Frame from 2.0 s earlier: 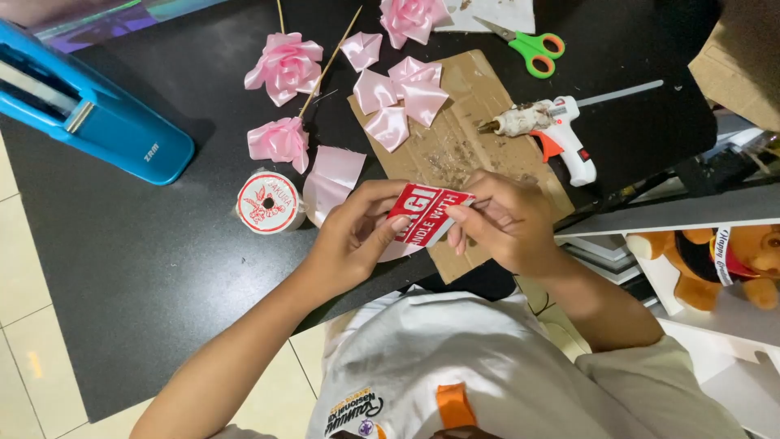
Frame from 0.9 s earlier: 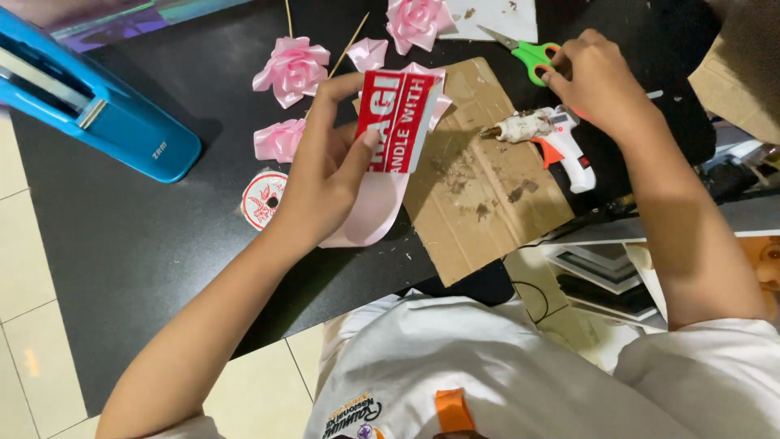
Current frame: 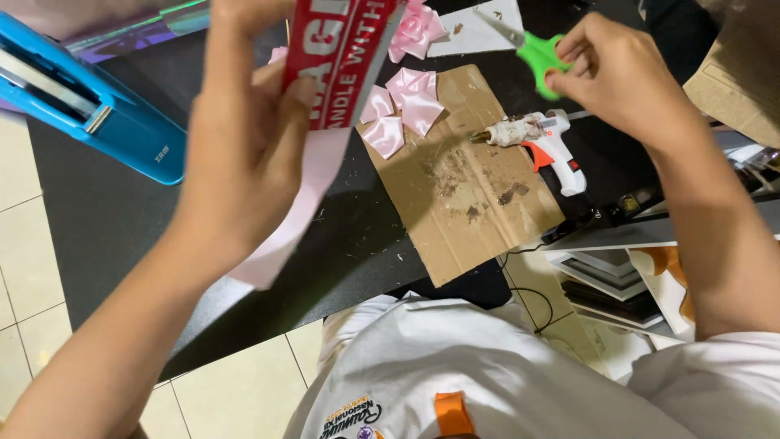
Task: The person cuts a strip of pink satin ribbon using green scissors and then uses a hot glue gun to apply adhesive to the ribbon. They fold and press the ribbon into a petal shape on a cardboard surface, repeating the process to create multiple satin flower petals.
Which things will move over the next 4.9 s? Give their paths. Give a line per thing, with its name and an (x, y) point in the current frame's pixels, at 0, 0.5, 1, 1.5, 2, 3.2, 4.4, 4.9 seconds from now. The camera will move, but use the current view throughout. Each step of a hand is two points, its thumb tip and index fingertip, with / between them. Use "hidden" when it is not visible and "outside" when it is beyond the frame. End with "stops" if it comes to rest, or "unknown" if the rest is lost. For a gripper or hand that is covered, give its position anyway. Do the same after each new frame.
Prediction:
red fragile label card: (341, 55) (393, 87) (395, 88) (391, 83) (397, 90) (404, 93) (419, 100) (421, 103)
green scissors: (533, 51) (478, 162) (462, 146) (468, 135) (461, 145) (448, 149) (441, 159) (448, 160)
long pink satin ribbon strip: (302, 201) (378, 216) (378, 211) (378, 209) (377, 220) (377, 228) stops
left hand: (302, 77)/(300, 24) (375, 92)/(363, 47) (369, 85)/(360, 42) (362, 82)/(346, 39) (371, 90)/(357, 47) (375, 95)/(362, 53) (383, 103)/(371, 58) (385, 106)/(374, 61)
right hand: (551, 86)/(562, 58) (516, 199)/(501, 147) (509, 176)/(505, 144) (520, 158)/(526, 133) (510, 175)/(511, 140) (500, 176)/(505, 148) (492, 184)/(496, 160) (502, 179)/(505, 159)

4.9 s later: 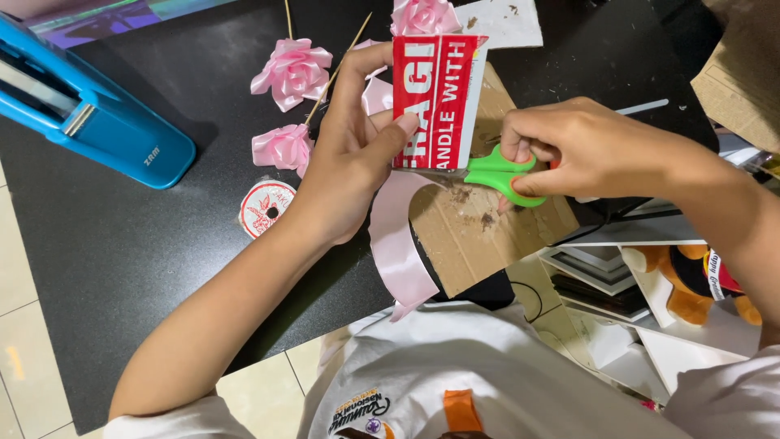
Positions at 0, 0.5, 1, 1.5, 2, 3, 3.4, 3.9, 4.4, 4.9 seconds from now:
red fragile label card: (436, 102) (428, 96) (430, 97) (423, 115) (442, 209) (520, 45) stops
green scissors: (481, 173) (475, 174) (474, 176) (562, 51) (546, 55) stops
white hot glue gun: (576, 152) (576, 152) (576, 152) (576, 152) (576, 152) (576, 152) (570, 112) (564, 120) (632, 116) (533, 168)
short pink satin ribbon piece: hidden hidden hidden hidden (436, 159) (442, 188) (448, 191) (444, 195) stops
left hand: (417, 113)/(405, 63) (412, 110)/(398, 56) (416, 112)/(398, 59) (404, 124)/(405, 79) (433, 192)/(442, 151) (443, 200)/(447, 164) (433, 191)/(440, 173) (434, 193)/(445, 179) stops
right hand: (523, 186)/(528, 166) (511, 193)/(519, 171) (512, 193)/(522, 174) (581, 80)/(599, 56) (540, 98)/(547, 79) (602, 96)/(608, 121) (541, 169)/(584, 141) (551, 178)/(588, 149) (595, 178)/(631, 161) (514, 214)/(548, 201)

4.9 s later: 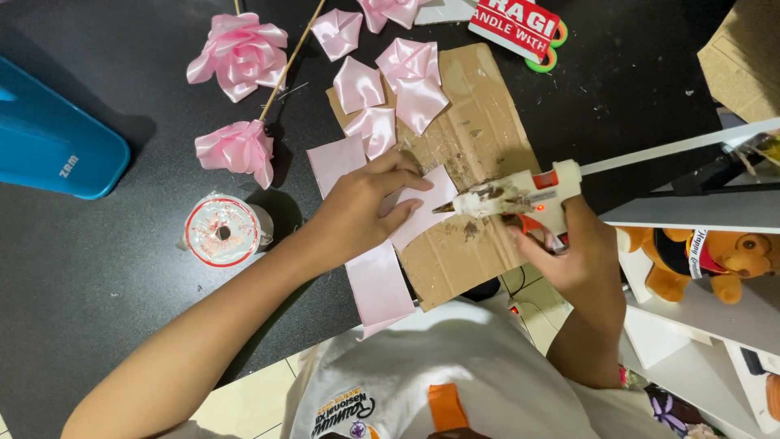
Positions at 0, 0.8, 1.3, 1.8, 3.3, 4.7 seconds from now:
white hot glue gun: (526, 198) (528, 200) (510, 213) (534, 204) (546, 138) (546, 138)
short pink satin ribbon piece: (422, 205) (421, 207) (422, 206) (423, 207) (428, 229) (428, 229)
left hand: (414, 206)/(428, 191) (416, 204)/(428, 189) (415, 205)/(429, 189) (415, 203)/(430, 188) (424, 206)/(424, 208) (414, 207)/(416, 209)
right hand: (502, 224)/(540, 211) (529, 226)/(552, 210) (508, 236)/(534, 215) (527, 228)/(558, 215) (468, 215)/(457, 219) (468, 228)/(453, 233)

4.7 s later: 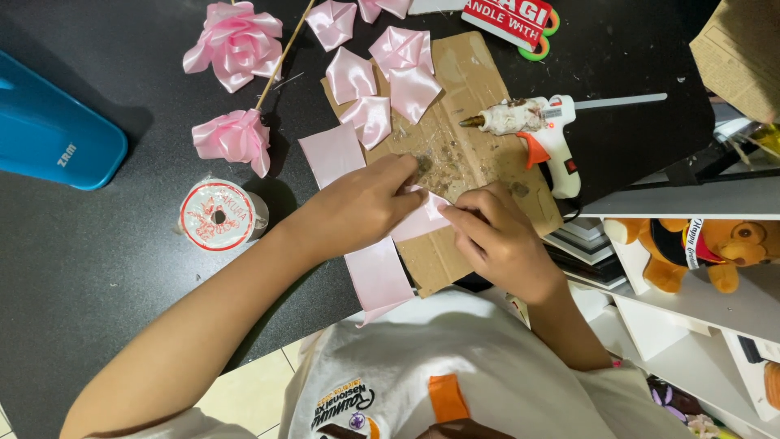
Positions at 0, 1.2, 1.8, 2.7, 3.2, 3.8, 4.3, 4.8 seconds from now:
short pink satin ribbon piece: (422, 215) (431, 216) (432, 215) (430, 218) (435, 219) (428, 203) (422, 199) (417, 200)
left hand: (407, 194)/(410, 196) (430, 210)/(418, 214) (429, 213)/(421, 213) (428, 207)/(413, 214) (437, 205)/(440, 193) (424, 193)/(432, 177) (414, 181)/(428, 177) (406, 178)/(421, 175)
right hand: (461, 213)/(446, 218) (470, 219)/(444, 220) (467, 220)/(440, 221) (482, 215)/(456, 213) (523, 178)/(570, 150) (518, 171)/(563, 143) (518, 167)/(562, 144) (524, 170)/(567, 143)

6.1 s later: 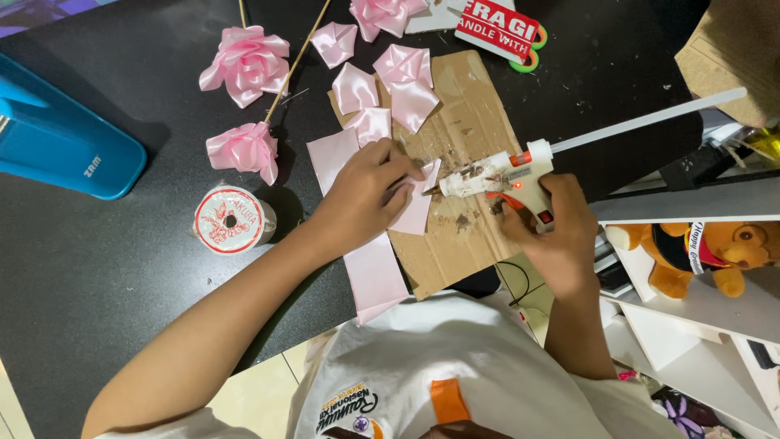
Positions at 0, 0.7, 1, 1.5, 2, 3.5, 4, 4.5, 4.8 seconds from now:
white hot glue gun: (509, 174) (511, 175) (512, 174) (535, 164) (535, 122) (526, 126) stops
short pink satin ribbon piece: (416, 202) (416, 203) (416, 203) (416, 202) (407, 197) (432, 230) stops
left hand: (408, 182)/(421, 176) (410, 182)/(421, 175) (409, 183)/(420, 176) (406, 185)/(422, 170) (401, 186)/(422, 173) (435, 205)/(434, 207) (435, 210)/(432, 209) (434, 213)/(441, 212) (435, 216)/(429, 218)
right hand: (506, 204)/(532, 188) (512, 200)/(537, 187) (514, 200)/(540, 187) (521, 200)/(556, 181) (524, 161)/(560, 139) (460, 209)/(449, 209) (459, 211)/(451, 212) (459, 213)/(455, 219) (459, 216)/(454, 221)

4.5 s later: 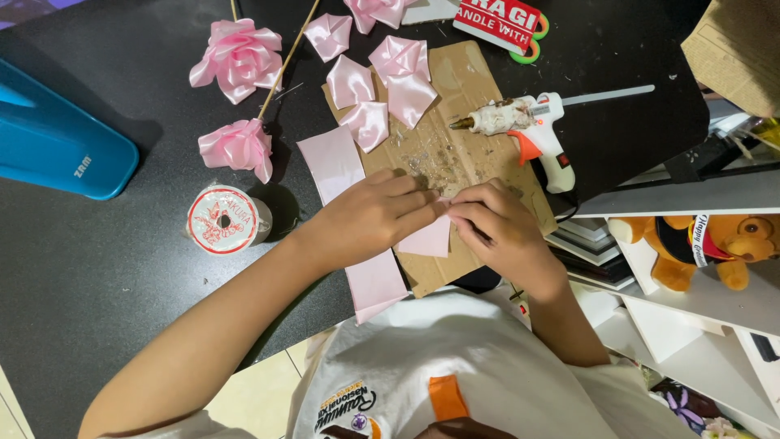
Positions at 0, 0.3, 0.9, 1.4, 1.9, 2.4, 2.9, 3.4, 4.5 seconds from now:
short pink satin ribbon piece: (429, 234) (429, 232) (433, 232) (431, 230) (429, 228) (429, 228) (428, 228) (434, 222) (440, 200)
left hand: (432, 212)/(439, 210) (432, 215)/(427, 216) (438, 217)/(432, 215) (425, 213)/(422, 216) (423, 203)/(424, 200) (425, 206)/(424, 199) (429, 208)/(430, 197) (429, 216)/(440, 196) (415, 196)/(424, 181)
right hand: (457, 210)/(453, 216) (458, 214)/(452, 218) (481, 213)/(454, 211) (477, 211)/(447, 218) (482, 201)/(458, 203) (445, 205)/(444, 201) (445, 210)/(446, 203) (454, 207)/(449, 204) (498, 221)/(486, 232)

